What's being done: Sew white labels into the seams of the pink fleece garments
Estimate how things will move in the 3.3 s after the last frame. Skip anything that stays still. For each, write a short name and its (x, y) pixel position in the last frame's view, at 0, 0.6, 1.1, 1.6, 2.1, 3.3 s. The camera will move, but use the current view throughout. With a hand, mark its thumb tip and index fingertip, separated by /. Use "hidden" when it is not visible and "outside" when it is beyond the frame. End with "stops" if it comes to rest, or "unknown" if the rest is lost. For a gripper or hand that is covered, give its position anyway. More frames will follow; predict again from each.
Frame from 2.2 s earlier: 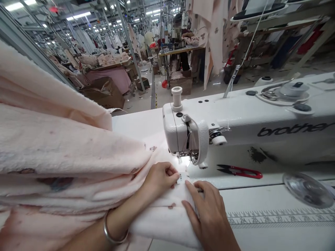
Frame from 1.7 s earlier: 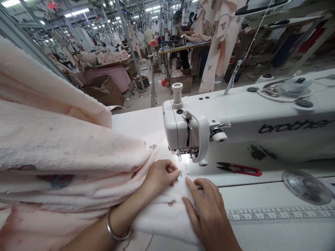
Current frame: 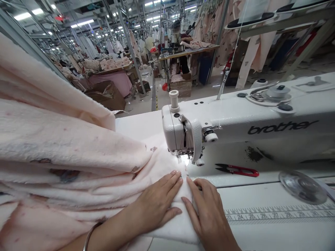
white label: (184, 175) (183, 174) (183, 173) (180, 165) (180, 166) (178, 161)
left hand: (179, 210)/(183, 182) (177, 208)/(184, 181) (178, 209)/(184, 182) (175, 199)/(179, 173) (173, 197)/(180, 171) (172, 190)/(178, 167)
right hand: (189, 197)/(188, 179) (202, 192)/(186, 176) (206, 188)/(189, 173) (190, 157)/(184, 154) (199, 181)/(183, 169) (199, 180)/(182, 166)

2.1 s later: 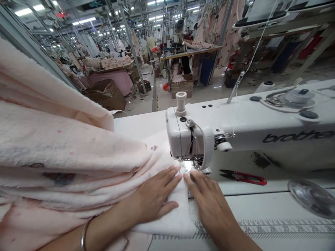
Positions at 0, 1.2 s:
left hand: (175, 205)/(183, 177) (174, 197)/(180, 172)

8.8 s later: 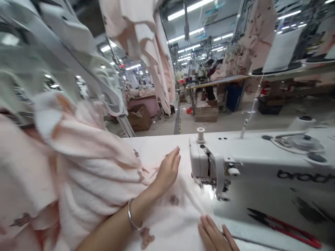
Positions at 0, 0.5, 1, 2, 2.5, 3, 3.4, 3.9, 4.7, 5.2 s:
pink fleece garment: (107, 178) (105, 178) (100, 177) (127, 189) (135, 182) (137, 183) (135, 184) (136, 183) (135, 181) (133, 182)
white label: hidden (129, 114) (206, 216) (194, 202) (206, 203) (205, 204) (204, 203) (208, 204) (205, 197) (204, 193)
left hand: (177, 156)/(179, 148) (133, 114)/(131, 111) (202, 220)/(198, 231) (193, 198)/(190, 202) (203, 200)/(200, 205) (202, 201)/(200, 205) (197, 216)/(200, 201) (201, 237)/(209, 211) (198, 230)/(207, 205) (196, 223)/(203, 201)

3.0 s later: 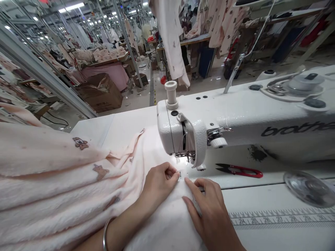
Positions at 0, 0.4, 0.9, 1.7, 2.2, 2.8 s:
pink fleece garment: (92, 183) (85, 187) (88, 184) stops
white label: (180, 175) (179, 176) (182, 175) (180, 170) (179, 166) (178, 164)
left hand: (177, 173)/(176, 177) (172, 192)/(175, 176) (177, 208)/(184, 182) (175, 201)/(182, 177) (172, 196)/(178, 173) (172, 194)/(177, 170)
right hand: (188, 197)/(187, 180) (188, 197)/(186, 180) (188, 197)/(186, 181) (197, 191)/(184, 174) (195, 157)/(188, 157) (199, 183)/(180, 168)

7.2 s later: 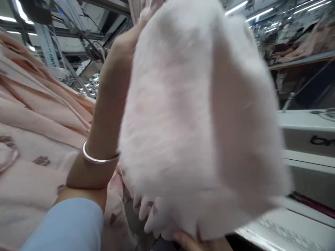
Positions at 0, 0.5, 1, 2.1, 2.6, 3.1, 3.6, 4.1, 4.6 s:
pink fleece garment: (194, 125) (196, 164) (154, 139) hidden hidden (156, 137) (156, 137) (159, 140) (163, 143)
white label: hidden hidden hidden hidden (181, 86) (216, 166) (215, 165) (220, 163) (226, 166)

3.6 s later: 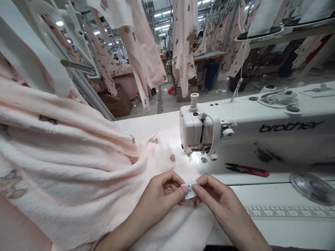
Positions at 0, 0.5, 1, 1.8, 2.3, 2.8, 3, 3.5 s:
pink fleece garment: (92, 171) (102, 172) (112, 172) (112, 170) (113, 169) stops
white label: (190, 190) (187, 170) (193, 170) (192, 170) (195, 171) (195, 169) (194, 167) (190, 161)
left hand: (192, 189)/(185, 191) (190, 167)/(187, 170) (192, 170)/(188, 172) (188, 171)/(188, 165) (192, 195)/(197, 175) (191, 194)/(198, 175) (190, 193)/(195, 174) (187, 184)/(192, 166)
right hand: (193, 184)/(196, 196) (203, 193)/(198, 187) (203, 185)/(200, 174) (203, 185)/(198, 173) (203, 185)/(198, 173) (203, 185)/(198, 172) (201, 182)/(196, 170) (197, 173)/(193, 163)

